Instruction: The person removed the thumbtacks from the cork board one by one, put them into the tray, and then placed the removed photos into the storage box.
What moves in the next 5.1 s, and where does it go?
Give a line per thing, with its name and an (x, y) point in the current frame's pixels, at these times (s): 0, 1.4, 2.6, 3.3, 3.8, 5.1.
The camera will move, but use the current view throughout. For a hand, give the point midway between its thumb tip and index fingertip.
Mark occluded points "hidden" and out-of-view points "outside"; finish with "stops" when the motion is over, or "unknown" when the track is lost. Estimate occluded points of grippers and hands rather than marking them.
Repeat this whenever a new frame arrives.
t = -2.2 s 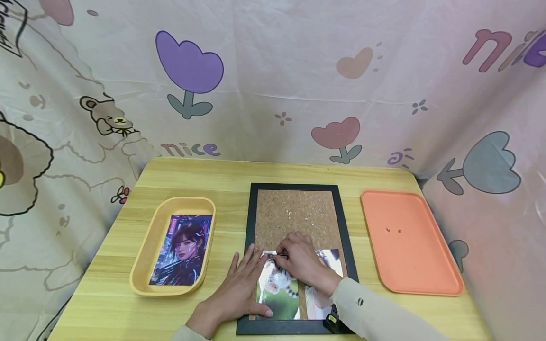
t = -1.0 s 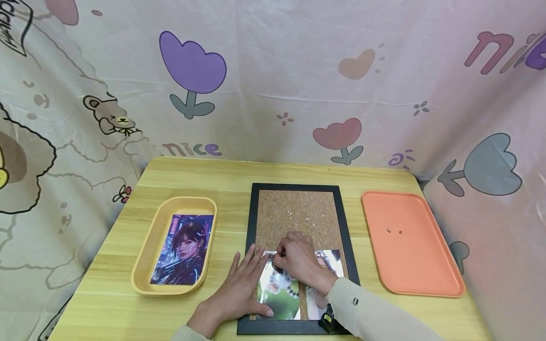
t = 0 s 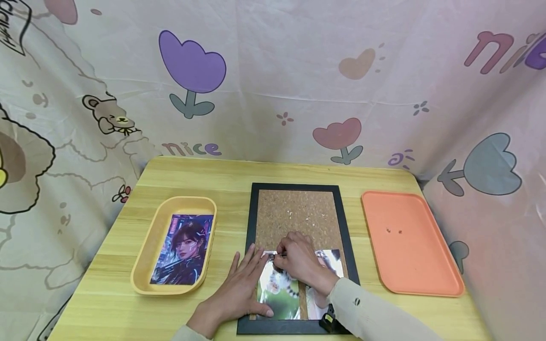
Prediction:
small metal thumbtack: hidden hidden (294, 246) (371, 225) (383, 228) (383, 228)
right hand: (272, 260) (272, 259) (291, 248) (370, 227) (390, 224) (311, 254)

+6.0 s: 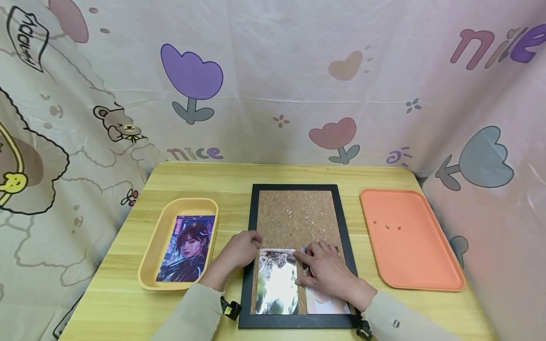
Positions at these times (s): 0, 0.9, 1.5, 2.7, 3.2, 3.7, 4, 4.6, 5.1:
tiger photo: (277, 280) (277, 280) (277, 280) (278, 280) (277, 278) (274, 273) (271, 257) (267, 250) (257, 244)
left hand: (253, 243) (257, 247) (250, 244) (257, 265) (259, 264) (256, 260) (251, 248) (245, 239) (236, 233)
right hand: (289, 270) (289, 271) (289, 270) (289, 271) (289, 271) (289, 270) (291, 269) (302, 271) (302, 271)

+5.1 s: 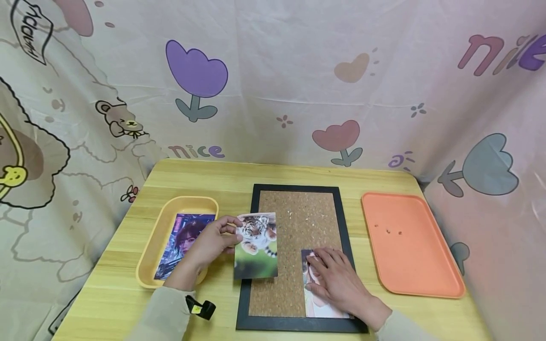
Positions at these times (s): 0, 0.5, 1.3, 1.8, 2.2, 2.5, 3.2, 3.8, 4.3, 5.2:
tiger photo: (257, 245) (246, 240) (197, 231) (181, 235) (185, 242) (186, 244) (188, 244) stops
left hand: (236, 234) (225, 228) (178, 219) (163, 222) (169, 229) (173, 231) (176, 231) (174, 228) (228, 241) (309, 280)

